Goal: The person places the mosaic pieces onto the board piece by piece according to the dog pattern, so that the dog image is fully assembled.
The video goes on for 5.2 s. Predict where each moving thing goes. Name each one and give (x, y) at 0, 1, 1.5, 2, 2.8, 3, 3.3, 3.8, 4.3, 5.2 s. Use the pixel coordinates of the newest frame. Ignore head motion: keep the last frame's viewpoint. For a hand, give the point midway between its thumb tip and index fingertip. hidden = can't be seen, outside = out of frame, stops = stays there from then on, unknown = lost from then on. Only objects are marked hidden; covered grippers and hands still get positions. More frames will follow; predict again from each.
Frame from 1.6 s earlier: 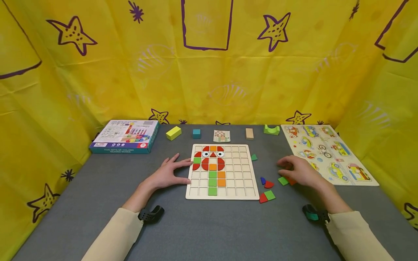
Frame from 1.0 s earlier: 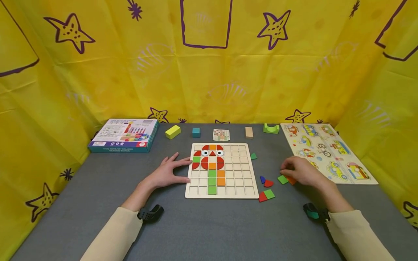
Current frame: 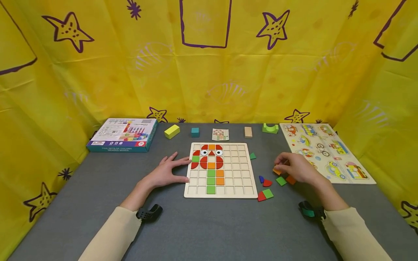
orange square tile: (278, 171) (232, 170) (229, 173) stops
orange square tile: (291, 180) (291, 180) (291, 180) (291, 180) (291, 180) (291, 180) (291, 180) (291, 179) (288, 178) (242, 177)
right hand: (274, 168) (229, 169) (225, 174) (235, 170) (277, 169) (284, 172) (290, 177) (288, 182) (285, 178) (239, 178)

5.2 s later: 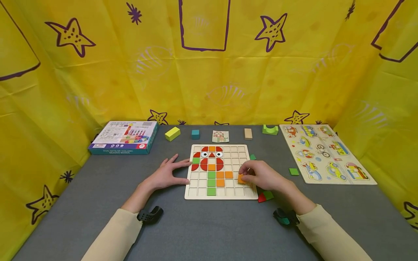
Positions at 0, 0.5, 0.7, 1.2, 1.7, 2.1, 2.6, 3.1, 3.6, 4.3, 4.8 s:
orange square tile: (242, 178) (231, 180) stops
teal quarter-circle tile: (253, 157) (253, 157) (253, 157) (253, 157) (253, 157) (253, 157) (253, 159) (257, 162) (249, 166) (238, 174) (237, 174)
right hand: (239, 179) (227, 181) (226, 181) (226, 183) (239, 169) (248, 160) (251, 161) (255, 164) (248, 165) (234, 173) (233, 175)

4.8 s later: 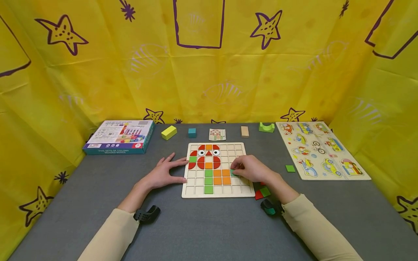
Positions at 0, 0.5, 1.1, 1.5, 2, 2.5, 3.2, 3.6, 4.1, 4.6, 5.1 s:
green square tile: (276, 180) (276, 180) (276, 180) (276, 180) (277, 180) (268, 176) (236, 179) stops
right hand: (230, 173) (232, 173) (251, 171) (268, 177) (274, 182) (266, 175) (234, 178) (233, 180) (232, 181) (237, 180) (252, 186)

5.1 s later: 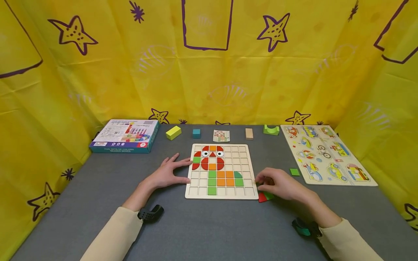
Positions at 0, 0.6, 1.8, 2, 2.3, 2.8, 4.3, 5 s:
green square tile: (269, 196) (268, 194) (251, 188) (244, 189) (240, 190) stops
right hand: (256, 188) (264, 196) (248, 188) (241, 189) (237, 190) (238, 189) (267, 170) (283, 163)

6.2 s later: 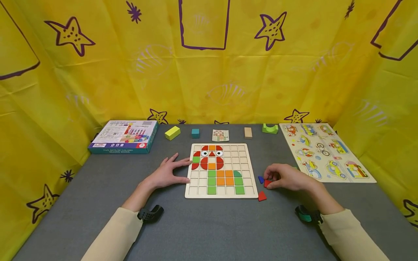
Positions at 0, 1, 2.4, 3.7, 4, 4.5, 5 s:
red quarter-circle tile: (267, 183) (262, 172) (228, 152) stops
right hand: (265, 185) (258, 171) (225, 151) (229, 151) (237, 154) (256, 160) (286, 166)

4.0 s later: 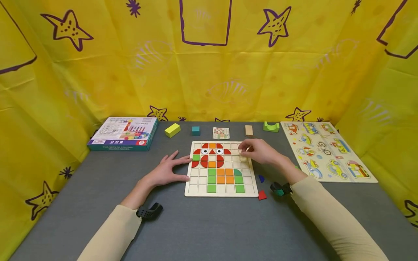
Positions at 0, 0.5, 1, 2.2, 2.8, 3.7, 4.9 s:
green square tile: (295, 170) (295, 170) (295, 170) (277, 166) (246, 157) (228, 158) (229, 158)
right hand: (238, 153) (257, 159) (287, 166) (275, 165) (244, 156) (225, 156) (249, 165)

